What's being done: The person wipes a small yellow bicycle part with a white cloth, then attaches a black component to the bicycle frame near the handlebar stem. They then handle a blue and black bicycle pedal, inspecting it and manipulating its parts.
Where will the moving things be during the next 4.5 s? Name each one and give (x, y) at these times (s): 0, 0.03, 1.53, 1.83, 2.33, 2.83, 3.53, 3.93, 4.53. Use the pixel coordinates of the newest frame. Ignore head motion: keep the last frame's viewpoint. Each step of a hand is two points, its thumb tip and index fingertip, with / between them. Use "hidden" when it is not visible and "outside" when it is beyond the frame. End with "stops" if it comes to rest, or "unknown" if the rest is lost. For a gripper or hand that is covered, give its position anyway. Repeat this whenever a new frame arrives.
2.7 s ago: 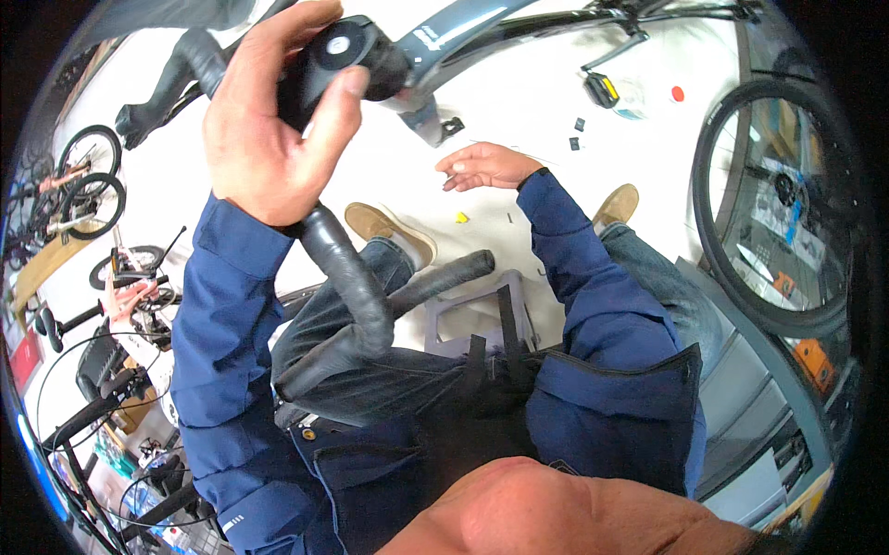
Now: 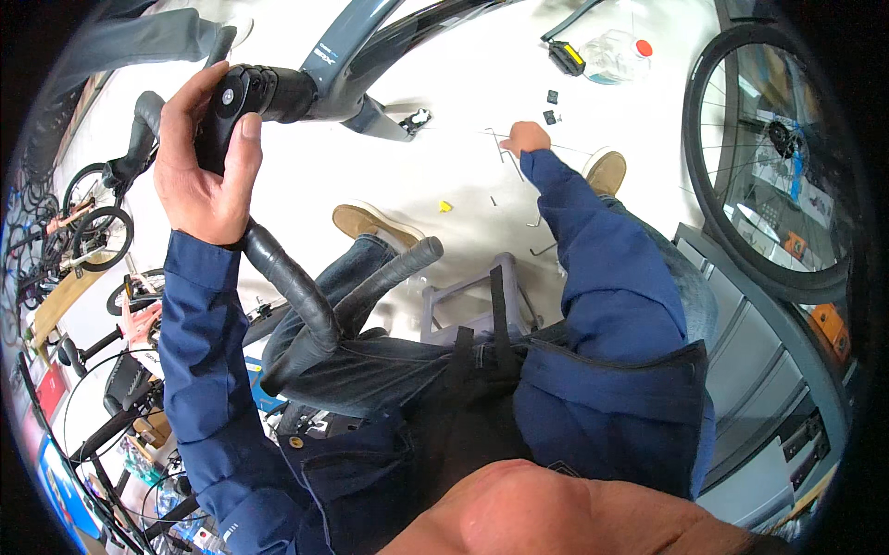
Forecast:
small silver hex key: (500, 147) (500, 146) (424, 109) hidden hidden hidden (422, 110) hidden hidden
right hand: (504, 143)/(515, 138) (502, 145)/(513, 140) (429, 102)/(432, 100) (424, 107)/(427, 103) (415, 114)/(419, 111) (421, 112)/(425, 109) (428, 107)/(430, 105) (421, 114)/(425, 110) (419, 114)/(421, 112)

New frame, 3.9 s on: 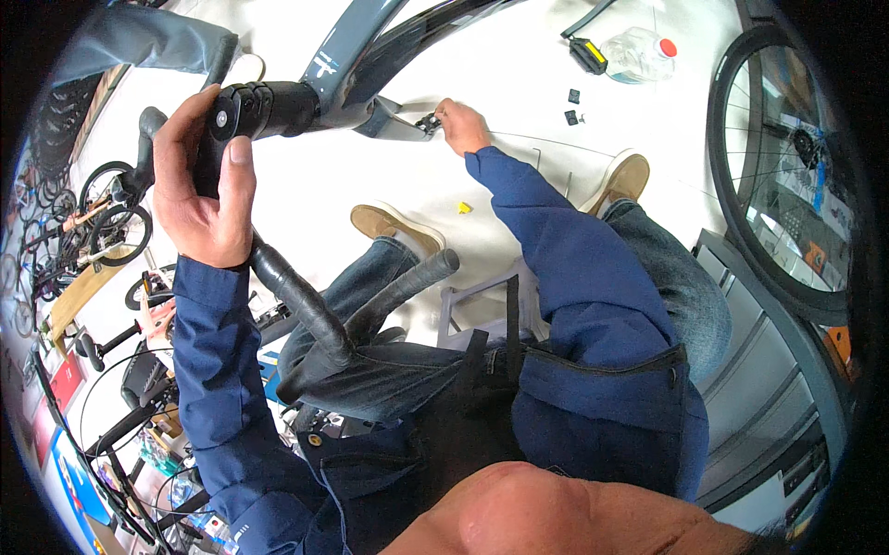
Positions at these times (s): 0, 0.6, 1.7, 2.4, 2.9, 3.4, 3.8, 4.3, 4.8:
small white cloth: hidden hidden hidden hidden hidden (474, 101) (463, 101) (456, 109) (467, 106)
right hand: (439, 113)/(443, 110) (437, 114)/(439, 112) (443, 114)/(441, 114) (468, 95)/(470, 96) (496, 96)/(500, 85) (467, 101)/(465, 93) (462, 104)/(454, 98) (463, 106)/(455, 100) (467, 103)/(464, 96)

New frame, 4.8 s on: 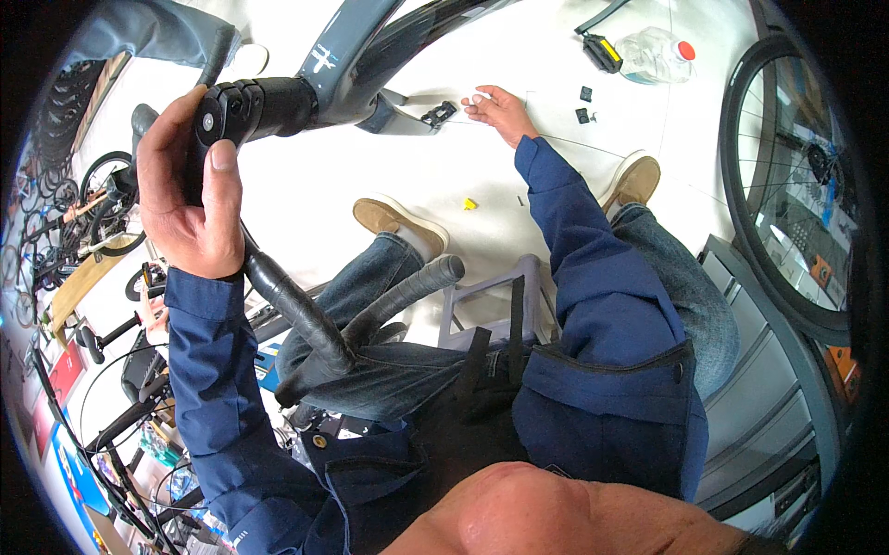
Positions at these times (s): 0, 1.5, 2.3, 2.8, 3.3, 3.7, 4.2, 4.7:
small yellow plastic block: (469, 204) (469, 204) (446, 124) (432, 82) (443, 93) (450, 100) (457, 109) (437, 103)
small white cloth: (475, 100) (491, 111) (519, 135) stops
right hand: (475, 97)/(472, 89) (483, 115)/(482, 113) (467, 200)/(466, 197) (463, 113)/(458, 106) (456, 114)/(449, 108) (458, 112)/(450, 109) (474, 131)/(471, 123) (453, 126)/(447, 114)

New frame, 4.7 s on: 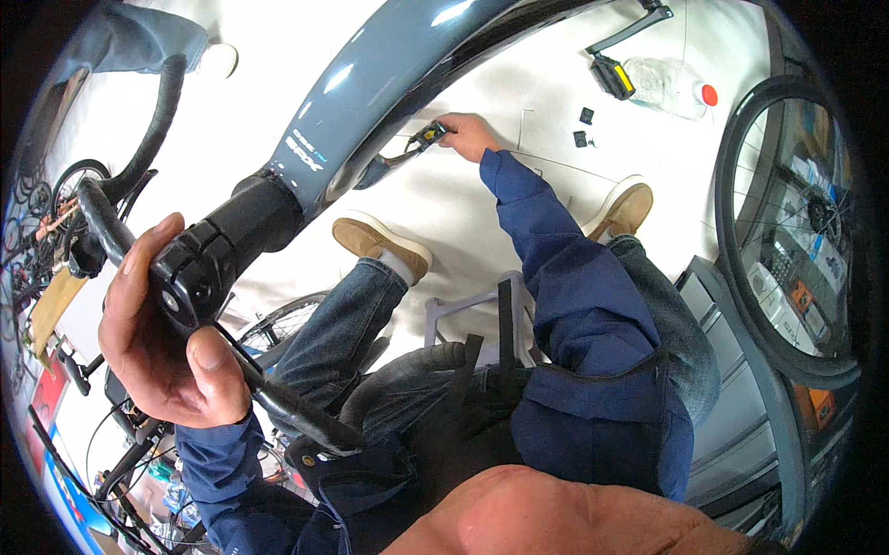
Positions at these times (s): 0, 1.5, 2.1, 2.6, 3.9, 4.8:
left hand: (207, 340)/(130, 245) (195, 350)/(122, 252) (192, 341)/(128, 247) (192, 328)/(135, 243) (349, 205)/(359, 199) (239, 330)/(241, 305)
right hand: (440, 140)/(433, 126) (429, 129)/(418, 126) (430, 129)/(424, 124) (432, 128)/(425, 124) (436, 120)/(432, 117) (557, 153)/(560, 151)

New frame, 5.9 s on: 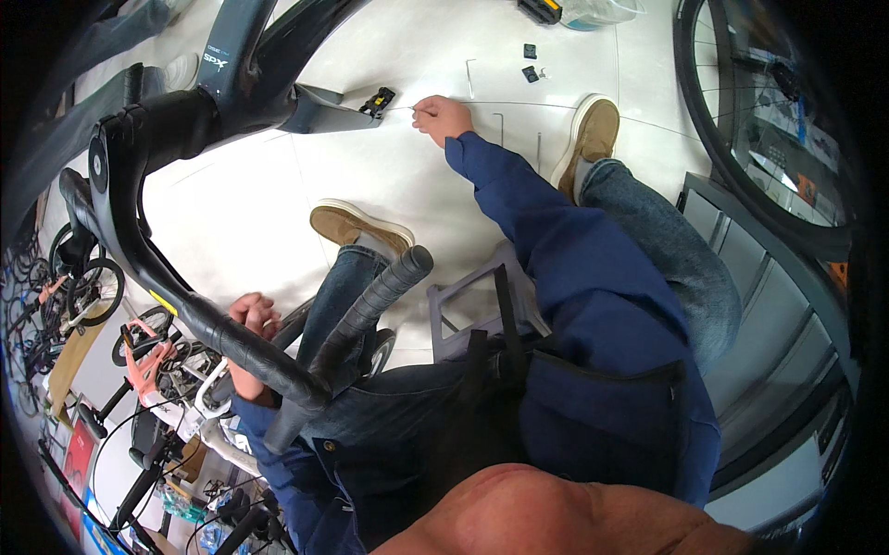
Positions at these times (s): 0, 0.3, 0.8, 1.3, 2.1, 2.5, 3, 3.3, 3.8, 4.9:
small dark metal pin: (413, 108) (412, 91) (401, 91) (390, 92) (397, 115) stops
left hand: (254, 310)/(258, 296) (267, 278)/(272, 273) (339, 145)/(342, 141) (357, 125)/(359, 120) (359, 122)/(362, 113) (358, 126)/(364, 113) (372, 132)/(366, 125) (370, 137)/(364, 123) (370, 139)/(365, 121) (357, 115)/(365, 114)
right hand: (417, 116)/(417, 111) (411, 94)/(411, 94) (392, 92)/(391, 94) (391, 93)/(390, 96) (402, 115)/(403, 114) (393, 116)/(396, 115) (394, 116)/(397, 115) (394, 116)/(395, 109) (392, 117)/(386, 104) (393, 118)/(392, 117)

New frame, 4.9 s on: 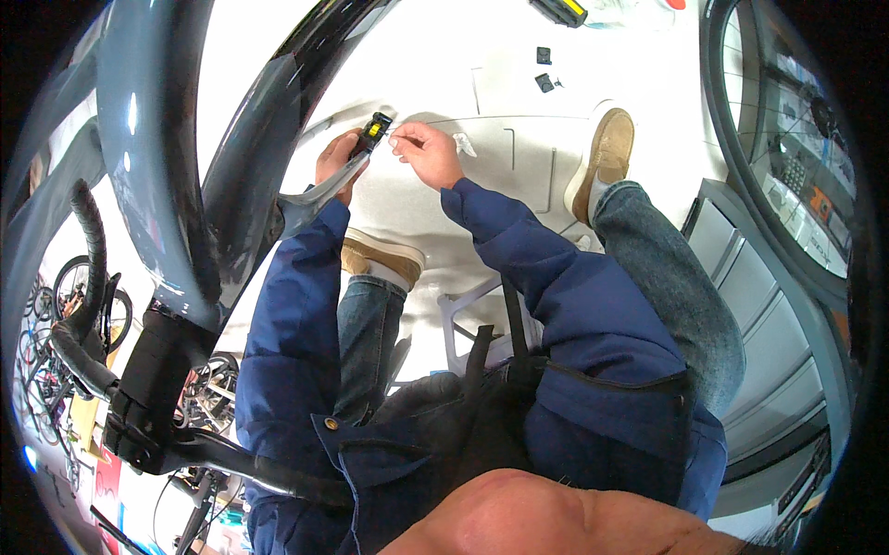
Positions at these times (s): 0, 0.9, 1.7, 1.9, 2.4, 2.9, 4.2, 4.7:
small silver hex key: (475, 89) (473, 82) (417, 130) (409, 140) (400, 141) (397, 137) (389, 131) (391, 129)
left hand: (352, 138)/(359, 132) (333, 146)/(343, 146) (247, 406)/(239, 365) (222, 410)/(223, 368) (260, 475)/(255, 411) (276, 488)/(287, 428) (272, 483)/(279, 423) (273, 480)/(284, 420)
right hand: (392, 140)/(391, 137) (462, 94)/(478, 90) (417, 129)/(415, 124) (409, 136)/(414, 129) (401, 136)/(409, 129) (401, 132)/(409, 127) (393, 124)/(400, 132) (395, 120)/(398, 128)

